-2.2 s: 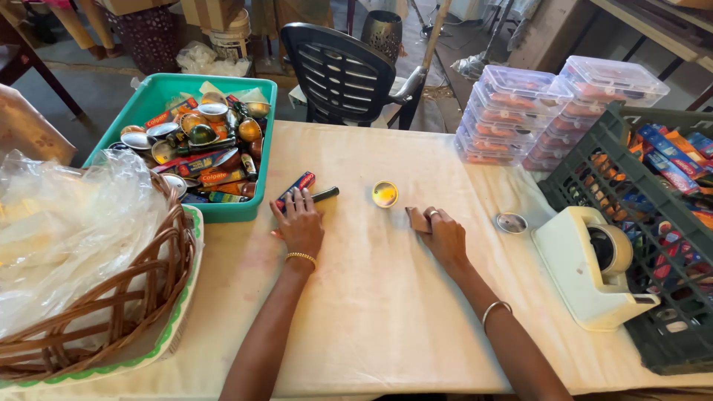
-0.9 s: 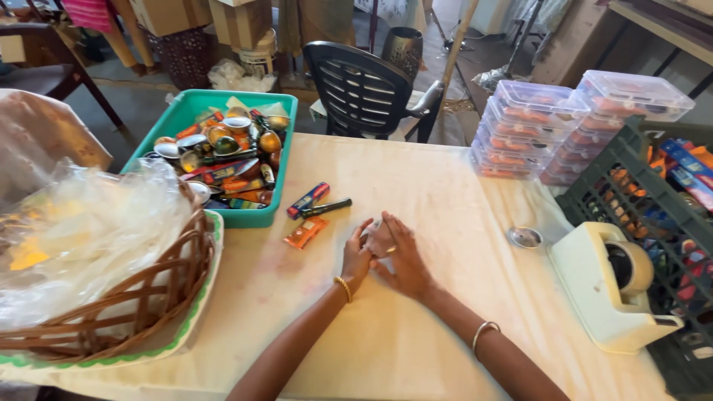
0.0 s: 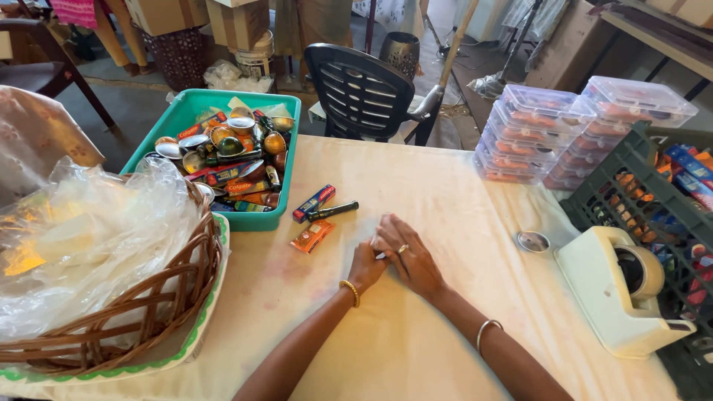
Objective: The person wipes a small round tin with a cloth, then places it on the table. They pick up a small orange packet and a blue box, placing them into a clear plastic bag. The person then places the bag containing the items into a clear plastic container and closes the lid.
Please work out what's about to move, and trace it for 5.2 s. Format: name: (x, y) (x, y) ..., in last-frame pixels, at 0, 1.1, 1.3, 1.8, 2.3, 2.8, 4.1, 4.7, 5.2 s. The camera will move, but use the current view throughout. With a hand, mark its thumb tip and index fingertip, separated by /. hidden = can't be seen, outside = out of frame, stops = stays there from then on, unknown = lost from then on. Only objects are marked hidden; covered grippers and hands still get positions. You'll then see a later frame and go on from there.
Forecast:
small round dark green tin: (378, 253) (384, 239) (385, 237) (391, 236) (399, 239) (400, 237) (398, 229) (390, 222) (391, 225)
folded brown cloth: (381, 235) (393, 232) (390, 231) (396, 230) (402, 224) (404, 227) (406, 232) (398, 237) (401, 231)
left hand: (392, 251)/(389, 240) (390, 252)/(395, 223) (385, 249)/(386, 221) (388, 247)/(391, 215) (401, 248)/(400, 221) (398, 246)/(401, 220) (396, 243)/(396, 218) (389, 229)/(386, 210) (386, 226)/(386, 223)
right hand: (390, 246)/(385, 221) (403, 235)/(402, 235) (389, 247)/(393, 217) (396, 240)/(399, 212) (408, 227)/(394, 220) (411, 226)/(395, 223) (411, 224)/(410, 213) (398, 233)/(397, 207) (401, 237)/(401, 210)

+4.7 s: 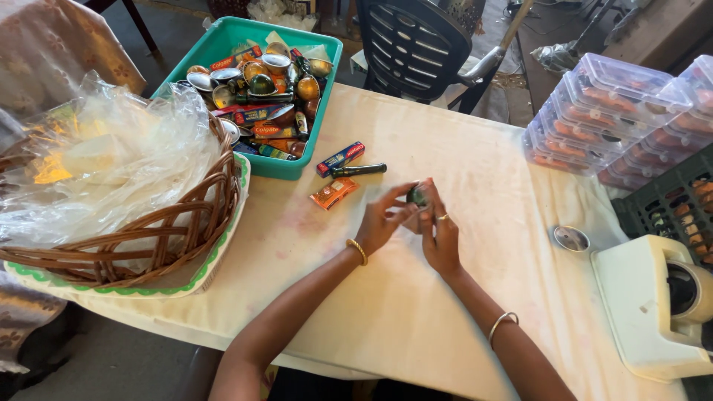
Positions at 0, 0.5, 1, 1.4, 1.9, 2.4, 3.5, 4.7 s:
small round dark green tin: (418, 196) (418, 199) (409, 210) (409, 217) (415, 223) (409, 211) (411, 204) (400, 192)
left hand: (414, 204)/(416, 183) (413, 200)/(413, 196) (407, 202)/(411, 212) (410, 205)/(411, 221) (418, 217)/(415, 224) (414, 208)/(414, 203) (415, 205)/(416, 193) (395, 187)/(397, 181)
right hand: (424, 209)/(428, 182) (426, 215)/(431, 186) (421, 217)/(419, 191) (419, 219)/(420, 193) (437, 219)/(427, 187) (420, 229)/(425, 191) (431, 212)/(430, 195) (433, 211)/(437, 192)

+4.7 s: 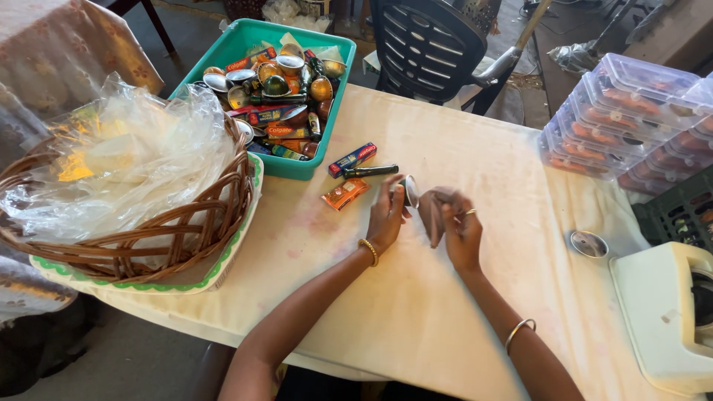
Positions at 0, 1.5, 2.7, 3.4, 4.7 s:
small round dark green tin: (408, 192) (414, 198) hidden hidden (413, 206)
folded brown cloth: (432, 216) (427, 201) (420, 216) (398, 227) (426, 214)
left hand: (403, 186)/(406, 180) (422, 204)/(423, 191) (421, 221)/(416, 228) (428, 232)/(432, 221) (428, 214)/(432, 203)
right hand: (441, 210)/(445, 192) (429, 216)/(439, 193) (424, 225)/(420, 196) (408, 243)/(400, 215) (433, 220)/(429, 193)

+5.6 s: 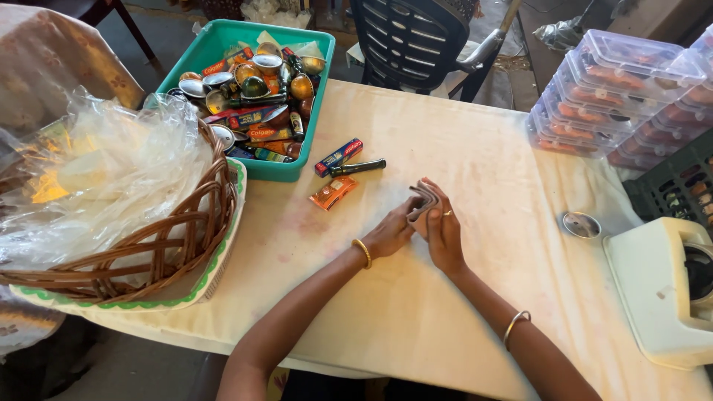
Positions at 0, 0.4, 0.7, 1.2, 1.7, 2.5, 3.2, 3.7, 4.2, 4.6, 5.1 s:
small round dark green tin: (416, 203) (412, 194) (392, 183) (406, 200) (406, 208) (422, 213) (423, 201) (417, 206) (406, 188) (410, 202) (403, 208)
folded brown cloth: (423, 208) (421, 206) (406, 216) (416, 204) (418, 201) (434, 211) (431, 197) (419, 193) (398, 201) (416, 195) (407, 200)
left hand: (414, 230)/(425, 199) (410, 212)/(414, 188) (383, 183)/(393, 181) (399, 188)/(414, 192) (400, 192)/(413, 201) (417, 202)/(419, 215) (421, 206)/(417, 193) (415, 202)/(417, 198) (401, 196)/(407, 189) (416, 211)/(416, 191) (406, 199)/(412, 207)
right hand: (433, 208)/(424, 183) (428, 208)/(425, 189) (417, 213)/(414, 204) (416, 210)/(420, 191) (417, 212)/(414, 198) (440, 201)/(437, 190) (438, 202)/(440, 187) (426, 207)/(421, 184) (401, 226)/(392, 197) (404, 223)/(419, 182) (390, 238)/(404, 192)

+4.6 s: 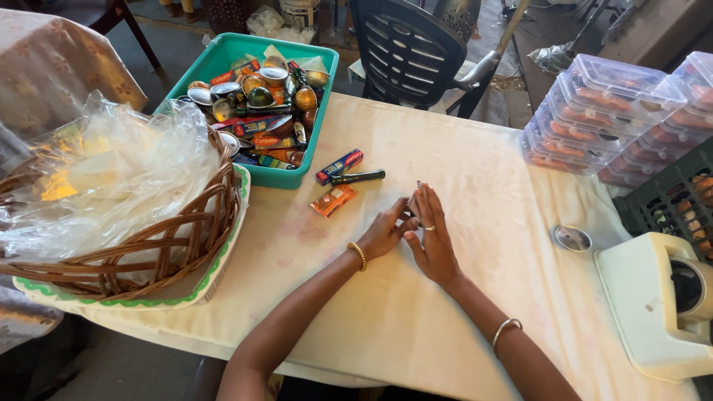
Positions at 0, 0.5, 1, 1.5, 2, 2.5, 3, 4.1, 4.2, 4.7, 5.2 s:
small round dark green tin: (409, 211) (402, 216) (421, 220) (412, 213) (405, 211) (422, 214) (417, 222) (387, 200) stops
folded brown cloth: (417, 203) (408, 207) (429, 216) (441, 212) (415, 205) (431, 225) (425, 205) (440, 212) (440, 213) (442, 211) (416, 208)
small orange packet: (332, 200) (332, 200) (332, 200) (332, 200) (332, 200) (332, 200) (332, 200) (332, 200) (339, 198) (369, 184) (411, 233)
left hand: (415, 219)/(415, 200) (406, 208)/(411, 215) (425, 238)/(419, 201) (423, 230)/(410, 203) (415, 224)/(402, 188) (421, 227)/(419, 205) (419, 232)/(418, 204) (358, 183)/(355, 163) (362, 190)/(347, 163) (353, 172)/(354, 174) (384, 200)/(422, 203)
right hand: (404, 230)/(419, 190) (389, 244)/(405, 199) (426, 215)/(423, 195) (430, 213)/(439, 190) (413, 223)/(411, 192) (442, 208)/(424, 195) (425, 217)/(430, 188) (451, 202)/(441, 199) (453, 202)/(441, 197) (451, 211)/(453, 187) (420, 213)/(423, 188)

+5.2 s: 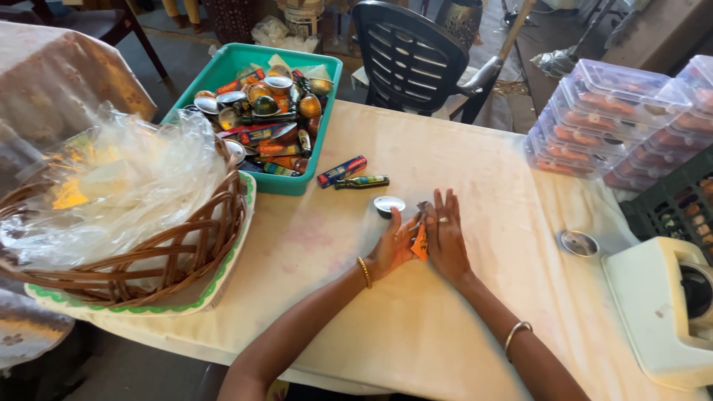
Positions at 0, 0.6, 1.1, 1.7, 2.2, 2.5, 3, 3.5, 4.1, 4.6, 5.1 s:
folded brown cloth: (424, 215) (444, 207) (422, 219) (446, 207) (432, 213) (406, 218) (420, 214) (418, 205) (419, 205) (405, 207) (398, 207)
small orange packet: (420, 239) (426, 230) (416, 238) (431, 221) (423, 227) (427, 211) (413, 233) (406, 229) (403, 228) (412, 220) (424, 216)
left hand: (393, 207)/(430, 210) (403, 204)/(438, 212) (410, 211)/(429, 213) (431, 228)/(421, 204) (424, 224)/(413, 208) (417, 219)/(432, 208) (386, 209)/(428, 215) (375, 202)/(427, 209) (376, 201)/(421, 211) (378, 201)/(421, 211) (391, 198)/(422, 207)
right hand: (428, 219)/(432, 195) (446, 218)/(445, 195) (429, 230)/(422, 199) (445, 223)/(443, 213) (433, 229)/(442, 214) (408, 241)/(410, 220) (427, 229)/(428, 205) (403, 245)/(419, 202) (399, 244)/(421, 203) (387, 258)/(404, 211) (379, 263)/(398, 214)

